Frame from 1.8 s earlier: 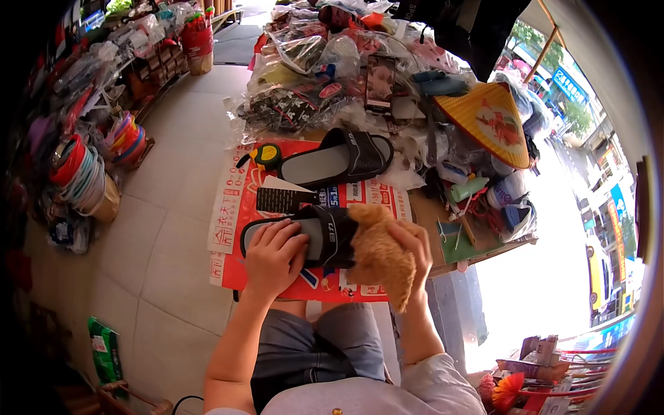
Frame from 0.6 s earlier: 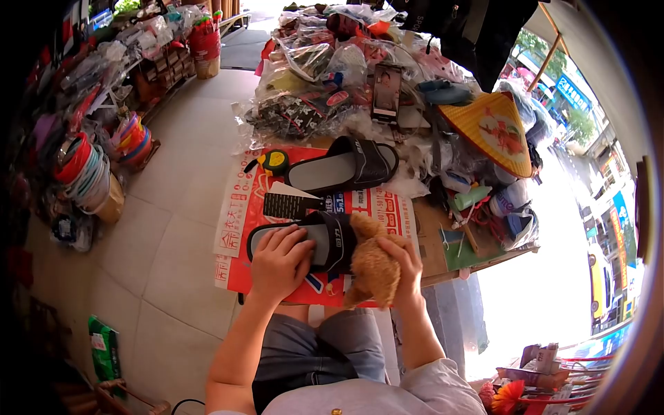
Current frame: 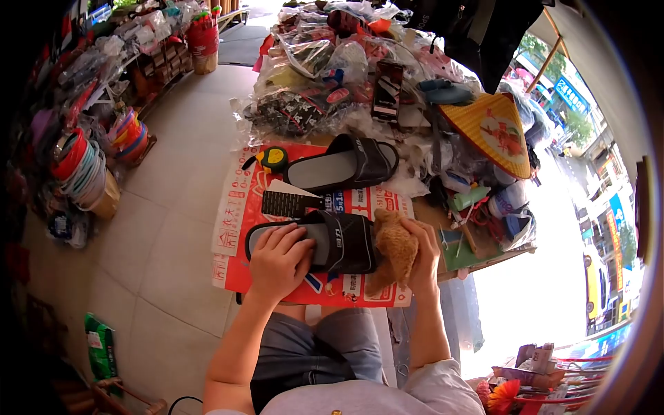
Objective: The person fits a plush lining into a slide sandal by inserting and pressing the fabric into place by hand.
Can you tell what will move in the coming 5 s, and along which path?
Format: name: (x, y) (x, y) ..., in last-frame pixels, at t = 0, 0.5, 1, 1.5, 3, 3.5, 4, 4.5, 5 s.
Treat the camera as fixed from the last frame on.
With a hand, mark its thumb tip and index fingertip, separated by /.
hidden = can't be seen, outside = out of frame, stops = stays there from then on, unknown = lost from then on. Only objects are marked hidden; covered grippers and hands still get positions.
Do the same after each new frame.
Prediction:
tan plush fabric: (394, 249) (397, 249) (342, 229) (335, 234) (332, 238) (321, 232) (357, 240) stops
left hand: (306, 249)/(308, 240) (305, 248)/(309, 240) (307, 251)/(308, 240) (308, 254)/(302, 226) (307, 256)/(303, 230) (308, 255)/(300, 226) (303, 260)/(315, 250) stops
right hand: (387, 249)/(403, 219) (392, 247)/(406, 218) (355, 260)/(338, 195) (371, 192)/(362, 170) (392, 137)/(395, 114) (307, 273)/(295, 240) (347, 263)/(350, 235) (348, 268)/(351, 245) (349, 269)/(348, 238)

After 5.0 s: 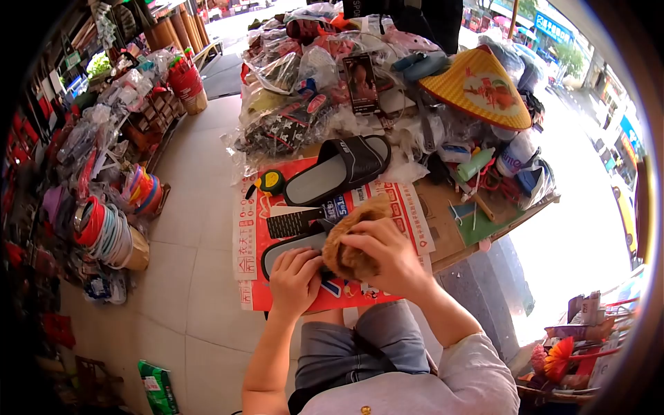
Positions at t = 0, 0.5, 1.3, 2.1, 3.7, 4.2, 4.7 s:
tan plush fabric: (353, 242) (347, 252) (357, 246) (390, 224) stops
right hand: (357, 270)/(345, 243) (354, 272)/(345, 244) (361, 261)/(357, 234) (388, 234)/(389, 205) stops

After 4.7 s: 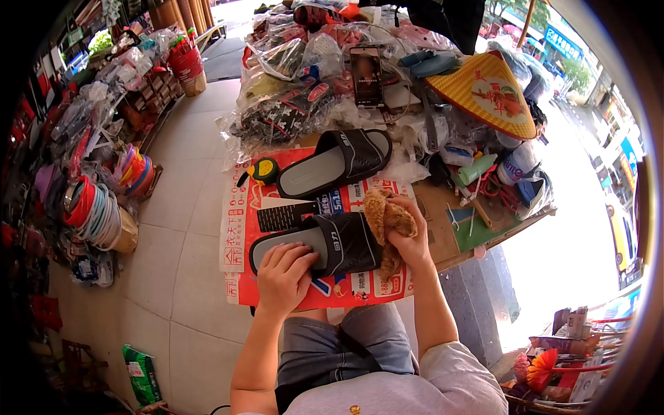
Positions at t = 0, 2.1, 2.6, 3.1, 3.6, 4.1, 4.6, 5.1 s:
tan plush fabric: (388, 224) (389, 223) (389, 223) (389, 223) (363, 241) (360, 241) (345, 258) (344, 263)
right hand: (383, 231)/(387, 202) (384, 231)/(388, 202) (384, 231)/(388, 202) (384, 231)/(388, 202) (361, 254)/(365, 222) (362, 256)/(364, 227) (350, 271)/(346, 247) (348, 275)/(345, 252)

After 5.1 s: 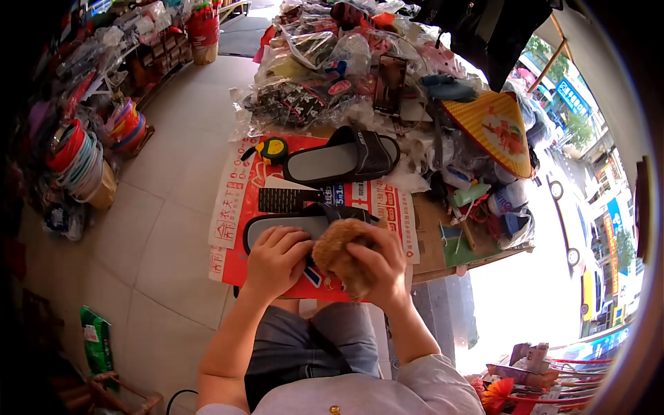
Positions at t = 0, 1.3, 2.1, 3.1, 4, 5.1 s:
tan plush fabric: (345, 255) (383, 253) (382, 261) (396, 244) (388, 230) (405, 244)
right hand: (345, 269)/(351, 244) (366, 272)/(378, 254) (368, 281)/(375, 269) (380, 252)/(395, 242) (387, 244)/(392, 226) (407, 258)/(408, 238)

